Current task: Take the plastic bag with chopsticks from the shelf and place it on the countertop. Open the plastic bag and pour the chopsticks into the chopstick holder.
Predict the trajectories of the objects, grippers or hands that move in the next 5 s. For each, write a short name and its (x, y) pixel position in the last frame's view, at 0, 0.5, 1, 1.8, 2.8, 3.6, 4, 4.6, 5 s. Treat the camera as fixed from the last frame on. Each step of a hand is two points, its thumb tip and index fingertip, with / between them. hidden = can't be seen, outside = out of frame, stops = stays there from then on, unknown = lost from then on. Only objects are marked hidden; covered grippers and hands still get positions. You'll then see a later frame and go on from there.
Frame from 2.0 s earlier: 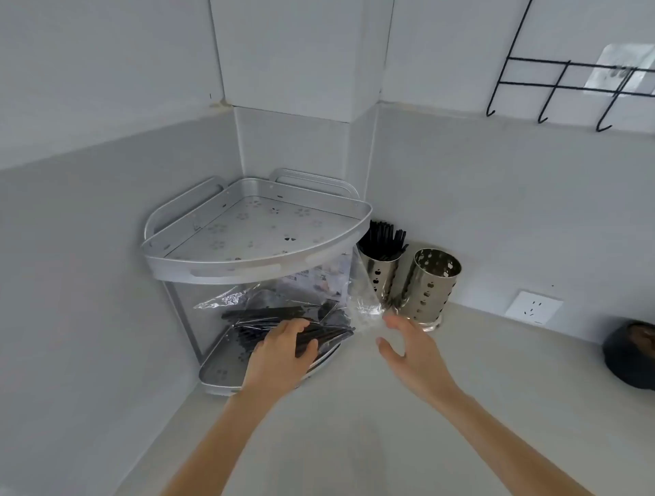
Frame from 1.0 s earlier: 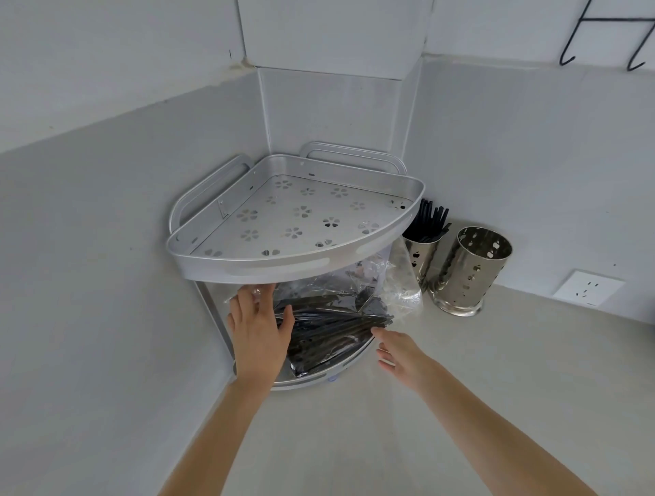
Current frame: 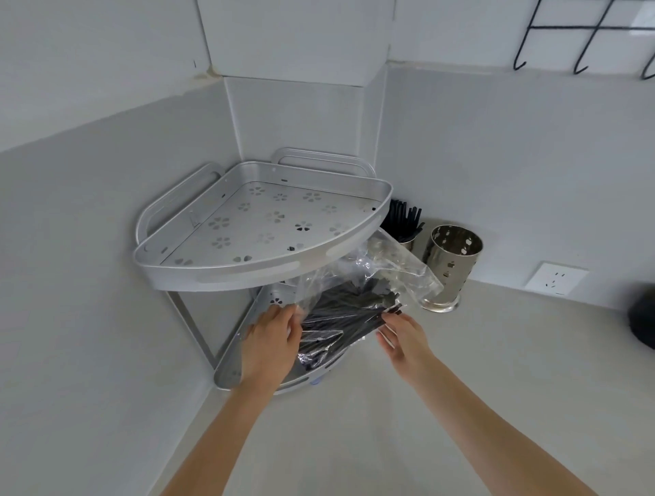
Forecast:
clear plastic bag: (358, 302) (421, 310) (479, 399) (459, 431) (462, 424) (462, 418) (468, 416) (471, 402) (465, 397)
bunch of black chopsticks: (343, 322) (420, 345) (495, 440) (486, 465) (484, 457) (484, 457) (484, 457) (506, 458) (491, 446)
left hand: (295, 314)/(297, 316) (352, 314)/(354, 315) (410, 386)/(422, 404) (395, 382)/(379, 369) (402, 329)/(404, 328) (401, 314)/(399, 318) (404, 297)/(407, 300) (417, 261)/(421, 263) (431, 255)/(435, 260)
right hand: (381, 316)/(385, 314) (464, 306)/(465, 299) (534, 391)/(535, 383) (537, 392)/(538, 389) (542, 359)/(531, 360) (546, 340)/(540, 341) (555, 328)/(548, 328) (576, 301)/(585, 291) (507, 313)/(495, 296)

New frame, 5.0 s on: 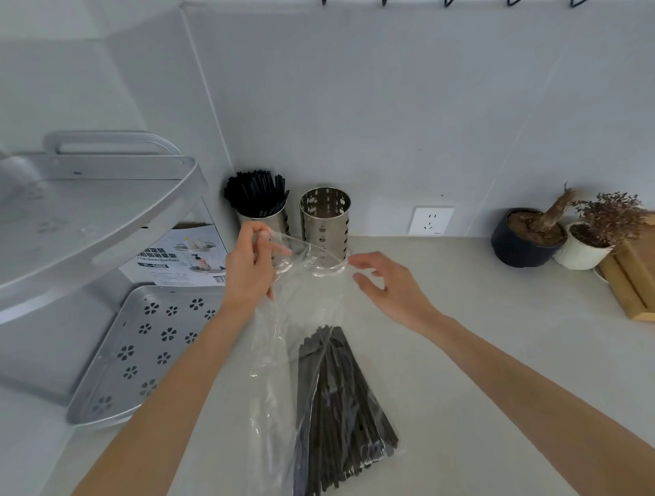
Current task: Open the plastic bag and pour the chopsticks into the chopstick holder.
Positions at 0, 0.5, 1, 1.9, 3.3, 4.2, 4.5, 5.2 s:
clear plastic bag: (315, 368) (312, 362) (313, 359) (322, 363) (356, 313) (379, 235) (368, 246) (373, 258)
bunch of black chopsticks: (338, 409) (340, 406) (341, 398) (342, 398) (405, 310) (365, 288) (359, 289) (379, 293)
left hand: (266, 230)/(273, 235) (275, 221)/(285, 230) (271, 213)/(288, 217) (296, 331)/(294, 328) (283, 290)/(287, 296) (324, 270)/(351, 259) (328, 268)/(349, 267) (369, 279)/(384, 272)
right hand: (355, 273)/(347, 257) (322, 291)/(316, 262) (341, 262)/(337, 259) (363, 253)/(357, 242) (432, 237)/(414, 245) (413, 132)/(398, 138) (408, 162)/(393, 179) (369, 239)/(391, 212)

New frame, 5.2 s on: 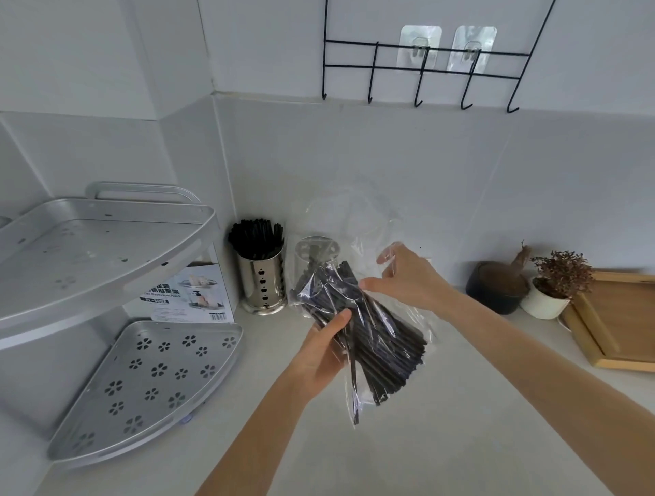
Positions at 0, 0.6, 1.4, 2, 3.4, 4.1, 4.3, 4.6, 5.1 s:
clear plastic bag: (358, 297) (369, 278) (376, 220) (384, 201) (397, 170) (389, 163) (389, 164) (383, 158) (377, 156)
bunch of black chopsticks: (363, 329) (342, 306) (358, 256) (389, 248) (418, 221) (410, 212) (409, 214) (400, 208) (393, 209)
left hand: (355, 314)/(368, 310) (331, 286)/(351, 289) (348, 244)/(369, 245) (339, 233)/(345, 234) (378, 231)/(385, 234) (372, 223)/(382, 224) (374, 223)/(384, 224) (369, 218)/(379, 219) (364, 219)/(374, 223)
right hand: (356, 280)/(374, 258) (399, 210)/(381, 212) (397, 257)/(406, 246) (430, 229)/(427, 212) (447, 178)/(444, 163) (436, 155)/(431, 144) (437, 152)/(435, 141) (429, 141)/(425, 128) (419, 140)/(415, 128)

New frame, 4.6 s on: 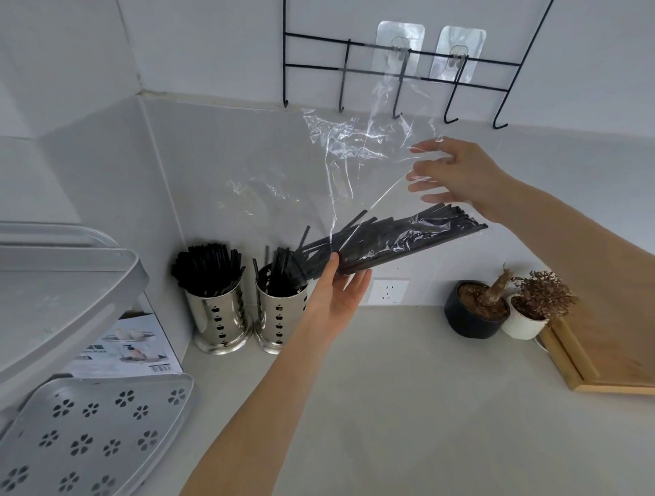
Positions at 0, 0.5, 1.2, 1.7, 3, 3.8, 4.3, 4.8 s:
clear plastic bag: (358, 182) (351, 180) (348, 177) (342, 176) (331, 171) (315, 177) (305, 174) (300, 171)
bunch of black chopsticks: (379, 242) (372, 243) (367, 243) (356, 238) (347, 240) (336, 238) (328, 241) (320, 248)
left hand: (342, 251)/(354, 253) (336, 253)/(349, 257) (334, 258)/(344, 259) (332, 256)/(341, 247) (265, 278)/(270, 274) (311, 269)/(310, 241) (303, 266)/(299, 242) (294, 262)/(288, 237)
right hand: (413, 165)/(408, 148) (402, 163)/(395, 148) (401, 161)/(392, 141) (473, 117)/(444, 124) (347, 224)/(350, 221) (323, 218)/(325, 209) (309, 219)/(315, 215) (307, 215)/(314, 205)

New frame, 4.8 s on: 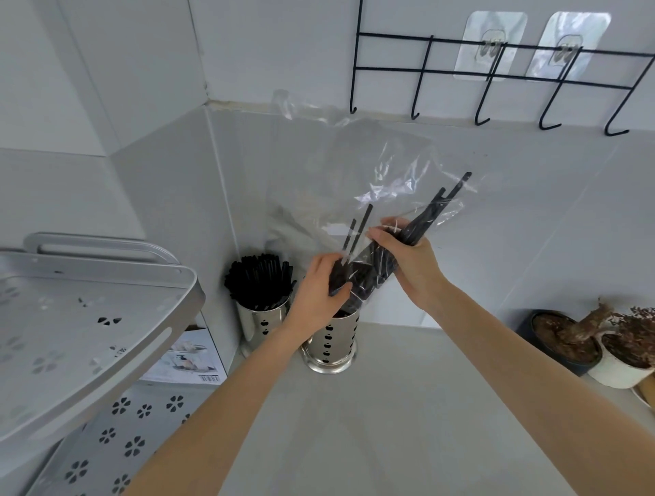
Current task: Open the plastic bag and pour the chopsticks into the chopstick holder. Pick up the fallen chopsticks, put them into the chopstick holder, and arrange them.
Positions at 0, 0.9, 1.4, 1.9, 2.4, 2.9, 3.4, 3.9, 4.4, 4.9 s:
clear plastic bag: (363, 184) (360, 136) (378, 77) (429, 6) (483, 77) (432, 285) (407, 424) (382, 436) (365, 453) (363, 443)
bunch of black chopsticks: (374, 264) (342, 286) (337, 290) stops
left hand: (349, 282)/(345, 254) (323, 269)/(286, 254) (308, 251)/(290, 231) (313, 229)/(293, 203) (308, 260)/(294, 226) (291, 356)/(296, 329) (291, 455)/(301, 426) (266, 479)/(269, 448) (257, 465)/(257, 432) (272, 447)/(265, 418)
right hand: (368, 233)/(378, 223) (386, 191)/(404, 178) (408, 152)/(430, 134) (462, 98)/(497, 74) (532, 173)/(561, 165) (509, 397)/(512, 390) outside/(497, 495) outside outside outside

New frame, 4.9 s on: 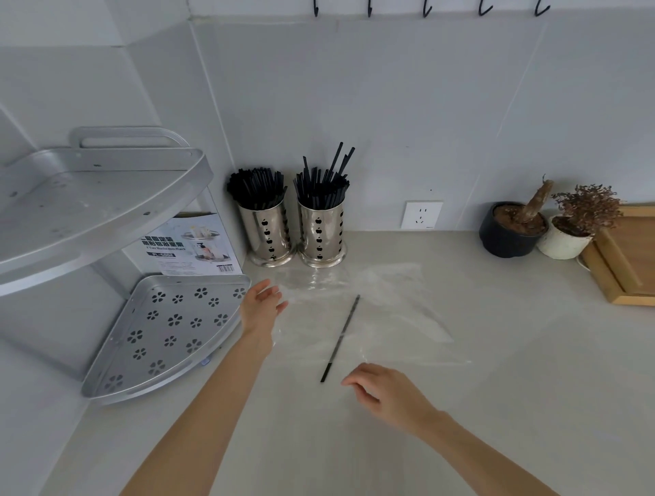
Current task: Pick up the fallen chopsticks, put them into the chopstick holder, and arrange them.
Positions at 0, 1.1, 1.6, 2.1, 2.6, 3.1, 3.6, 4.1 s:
single black chopstick: (341, 339) (337, 361) (350, 320) (351, 266) (335, 163) (323, 113) hidden hidden
left hand: (278, 296)/(272, 282) (275, 305)/(273, 282) (273, 313)/(284, 297) (339, 286)/(345, 280) (331, 185)/(328, 184) (320, 140)/(321, 139) (321, 159)/(312, 142) (311, 177)/(309, 161)
right hand: (355, 385)/(342, 384) (330, 403)/(329, 403) (358, 300)/(359, 294) (363, 237)/(366, 232) (343, 137)/(346, 129) (327, 96)/(325, 84) (342, 147)/(348, 121) (326, 171)/(320, 159)

